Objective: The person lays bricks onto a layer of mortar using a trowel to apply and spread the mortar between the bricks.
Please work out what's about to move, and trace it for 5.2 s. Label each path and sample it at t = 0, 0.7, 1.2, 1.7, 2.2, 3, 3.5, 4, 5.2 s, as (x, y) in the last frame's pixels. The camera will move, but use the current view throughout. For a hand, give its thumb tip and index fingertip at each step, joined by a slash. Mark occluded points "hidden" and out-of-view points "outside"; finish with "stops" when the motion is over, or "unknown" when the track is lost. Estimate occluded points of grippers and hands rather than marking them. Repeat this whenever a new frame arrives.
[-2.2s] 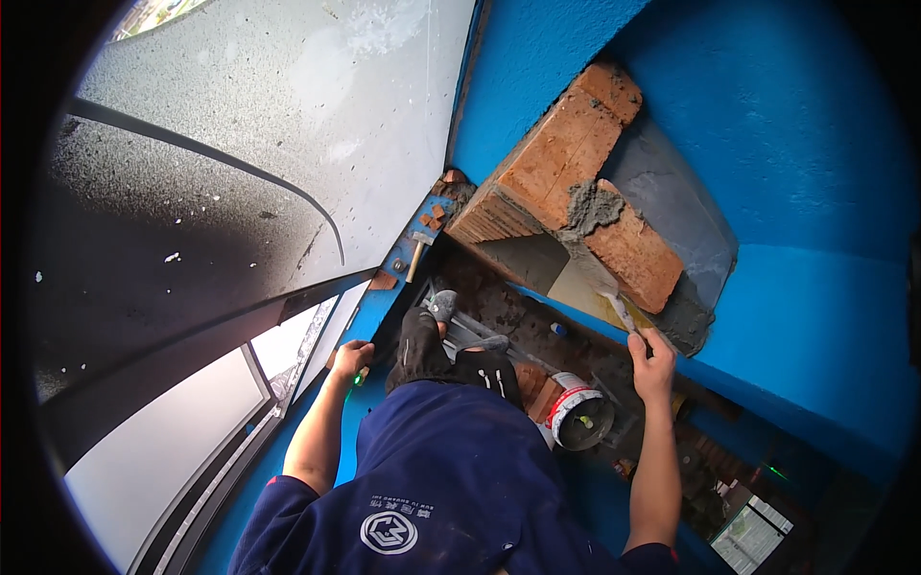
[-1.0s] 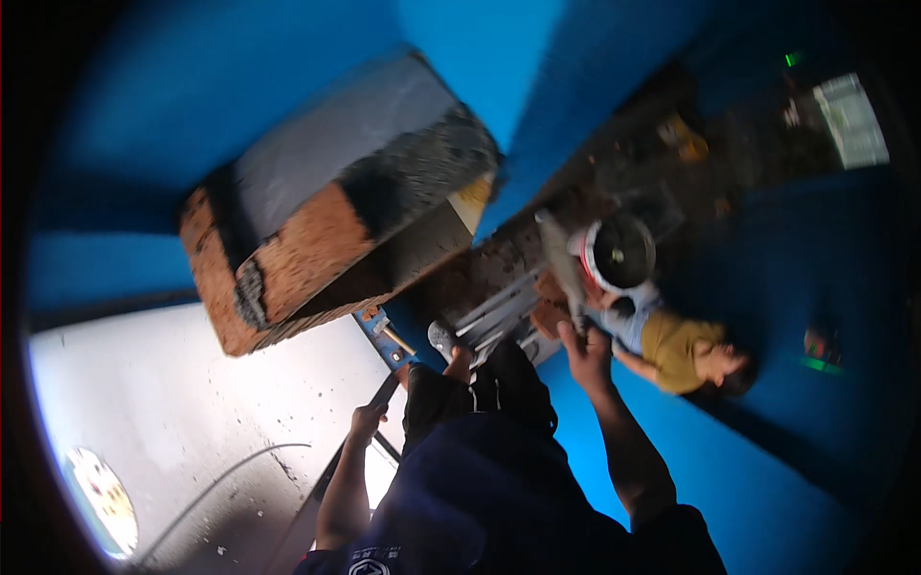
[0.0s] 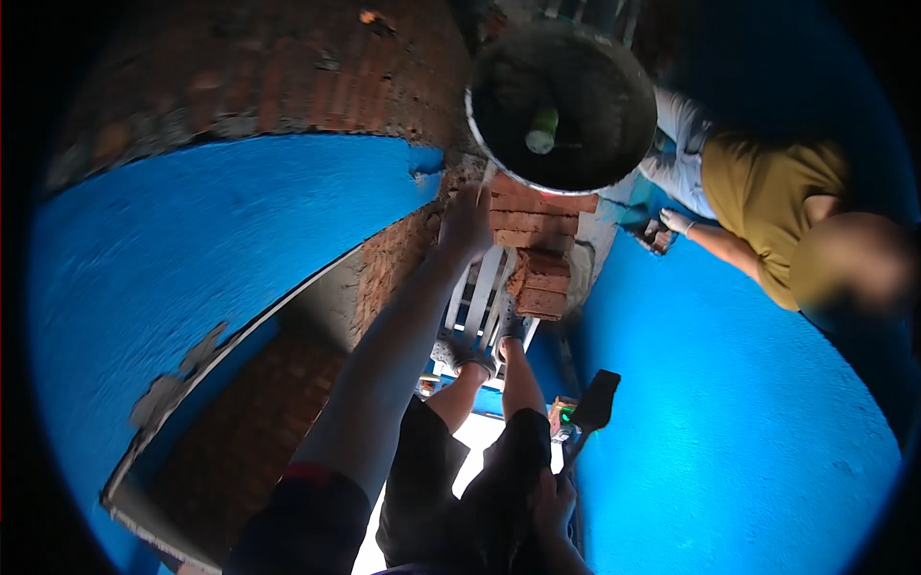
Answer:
narrow steel brick trowel: (583, 428) (569, 422) (573, 387) (615, 395) (619, 429) (623, 394) outside (311, 566) (336, 511)
red clay brick: (540, 198) (474, 288) outside hidden hidden hidden hidden outside outside
left hand: (486, 225)/(485, 194) (450, 307)/(439, 284) (294, 574)/(316, 541) unknown
right hand: (548, 471)/(541, 488) (537, 458)/(529, 469) (556, 423)/(556, 429) (591, 421)/(585, 410) (598, 444)/(591, 441) (599, 431)/(603, 414) outside outside outside/(486, 574)

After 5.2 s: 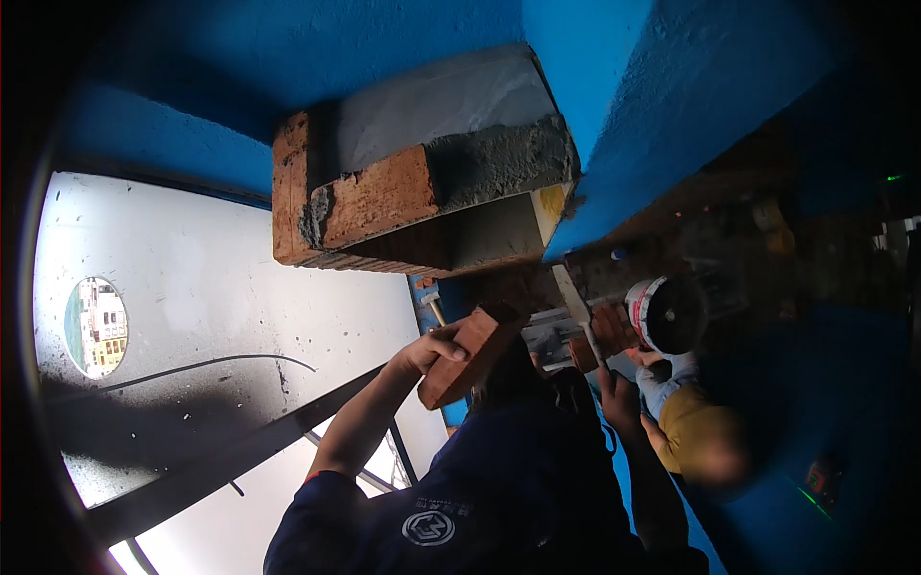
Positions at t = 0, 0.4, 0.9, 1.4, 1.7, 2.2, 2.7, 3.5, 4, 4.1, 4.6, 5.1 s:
narrow steel brick trowel: (587, 325) (594, 341) (638, 366) (623, 354) (619, 322) (625, 325) (643, 345) (631, 344) (589, 335) (601, 366) (661, 360) (680, 338)
red clay brick: (471, 355) (487, 362) (506, 360) (493, 370) (494, 357) (484, 279) (501, 145) (510, 157) (506, 151) (572, 157) (478, 186) (446, 348)
left hand: (461, 356)/(488, 324) (490, 330)/(506, 332) (503, 328)/(527, 344) (496, 334)/(519, 348) (467, 323)/(515, 314) (448, 268)/(492, 237) (486, 189)/(512, 111) (502, 198)/(529, 127) (497, 198)/(511, 113) (516, 195)/(530, 111) (448, 231)/(479, 144) (443, 368)/(441, 320)
right hand: (603, 369)/(608, 392) (605, 393)/(610, 398) (620, 393)/(619, 395) (624, 395)/(631, 392) (608, 386)/(614, 405) (619, 378)/(614, 404) (608, 393)/(617, 382) (601, 389)/(592, 401) (563, 381)/(567, 383) (564, 380)/(566, 386) (638, 398)/(625, 401) (686, 353)/(677, 367)

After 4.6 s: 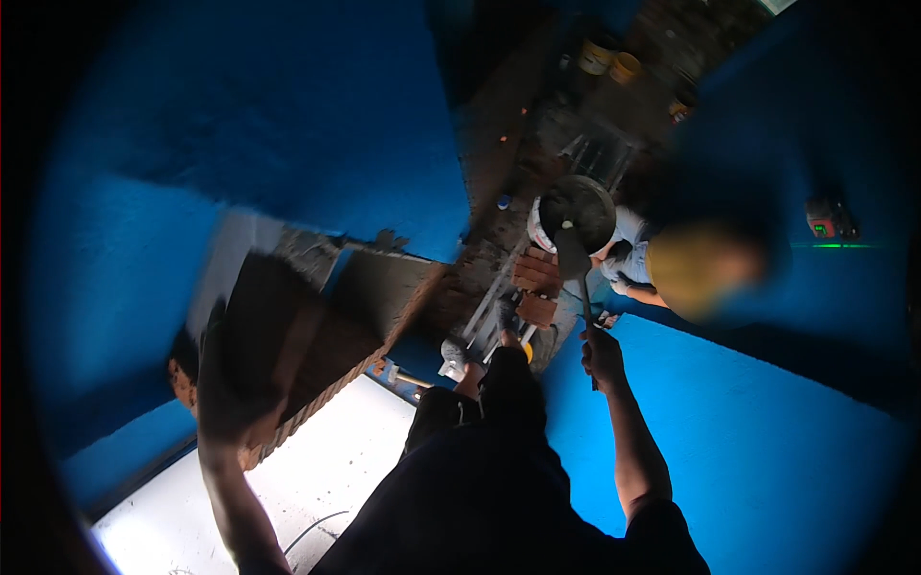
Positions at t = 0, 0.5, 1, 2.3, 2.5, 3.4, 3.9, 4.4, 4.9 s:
narrow steel brick trowel: (581, 279) (598, 228) (586, 230) (566, 280) (447, 324) (300, 390) (346, 286) (464, 323) (496, 331)
red clay brick: (266, 345) (395, 434) (401, 410) (395, 446) (388, 463) (346, 466) (290, 466) (266, 276) (282, 273)
left hand: (282, 391)/(236, 321) (405, 452)/(375, 416) (427, 410)/(404, 390) (420, 439)/(421, 425) (404, 462)/(405, 437) (363, 488)/(328, 447) (308, 504)/(266, 445) (273, 309)/(245, 244) (297, 304)/(263, 241)
right hand: (590, 328)/(582, 339) (614, 236)/(618, 253) (601, 248)/(605, 261) (593, 310)/(597, 316) (513, 357)/(518, 372) (378, 432)/(376, 410) (398, 358)/(410, 328) (506, 411)/(510, 403) (517, 416)/(520, 403)

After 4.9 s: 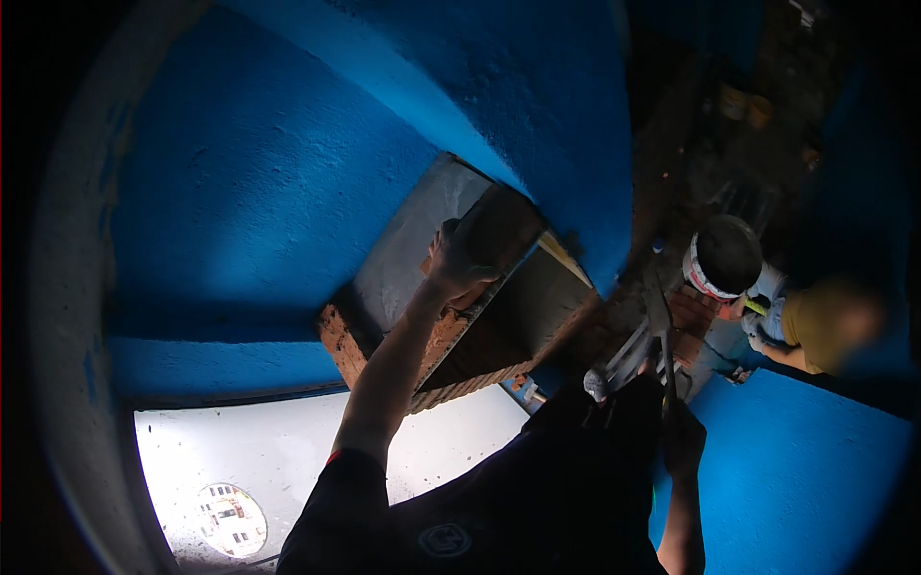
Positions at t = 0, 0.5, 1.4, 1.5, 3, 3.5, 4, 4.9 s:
narrow steel brick trowel: (663, 331) (639, 320) (540, 344) (540, 340) (594, 304) (584, 251) (547, 293) (527, 254)
left hand: (494, 275)/(473, 215) (507, 279)/(483, 214) (493, 282)/(471, 224) (490, 280)/(471, 223) (414, 330)/(395, 312) (478, 286)/(449, 247) (492, 284)/(464, 239) (495, 283)/(469, 233)
right hand: (668, 414)/(671, 404) (652, 402)/(658, 402) (590, 375)/(591, 398) (594, 368)/(598, 399) (647, 340)/(652, 371) (640, 330)/(650, 339) (600, 358)/(608, 346) (555, 330)/(554, 283)

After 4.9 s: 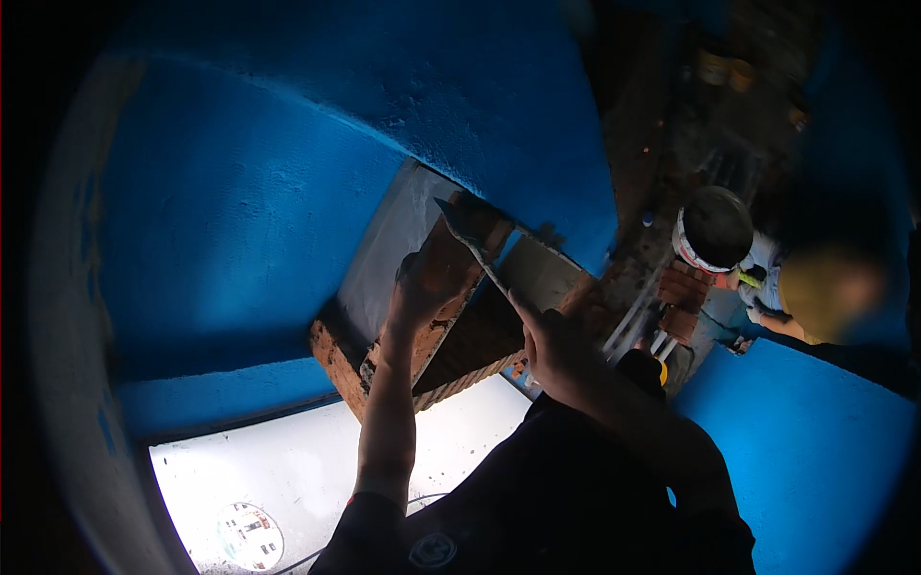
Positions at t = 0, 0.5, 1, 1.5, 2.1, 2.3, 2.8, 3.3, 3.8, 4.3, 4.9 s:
narrow steel brick trowel: (485, 264) (477, 269) (459, 292) (461, 300) (481, 295) (502, 292) (613, 223) (566, 191) (540, 223) (519, 265) (464, 269)
left hand: (464, 290)/(433, 242) (437, 280)/(416, 243) (442, 285)/(426, 252) (440, 283)/(429, 257) (443, 280)/(428, 246) (441, 282)/(422, 246) (498, 380)/(482, 366) (629, 480)/(632, 484) (587, 445)/(586, 443) (606, 455)/(609, 455) (578, 461)/(583, 459)
right hand: (522, 339)/(514, 293) (528, 337)/(515, 299) (522, 359)/(515, 325) (510, 363)/(506, 331) (537, 363)/(537, 326) (592, 360)/(590, 320) (664, 202)/(666, 174) (595, 155)/(588, 122) (572, 193)/(570, 162) (552, 246)/(554, 211) (534, 311)/(560, 316)

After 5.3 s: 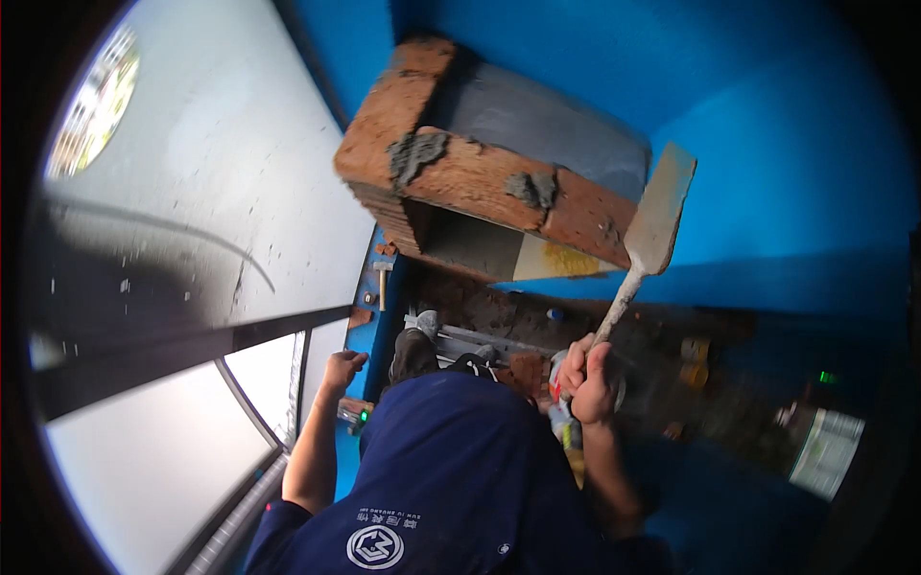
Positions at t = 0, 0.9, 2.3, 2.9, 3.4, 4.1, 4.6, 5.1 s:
narrow steel brick trowel: (635, 273) (368, 309) (343, 336) (355, 347) (381, 346) (313, 331) (341, 85) (354, 102)
green-handled mortar trowel: (572, 428) (572, 428) (583, 390) (581, 423) (579, 385) (540, 245) (412, 84) (393, 116)
left hand: (369, 354)/(367, 358) (351, 330)/(341, 323) (343, 326)/(336, 310) (356, 358)/(345, 349) (379, 376)/(368, 382) (322, 363)/(329, 371) (341, 117)/(348, 116) (346, 138)/(354, 136)
right hand: (590, 345)/(571, 367) (553, 415)/(558, 421) (577, 389)/(575, 396) (555, 434)/(557, 429) (577, 427)/(570, 430) (555, 293)/(554, 293) (391, 109)/(396, 127) (355, 155)/(387, 151)

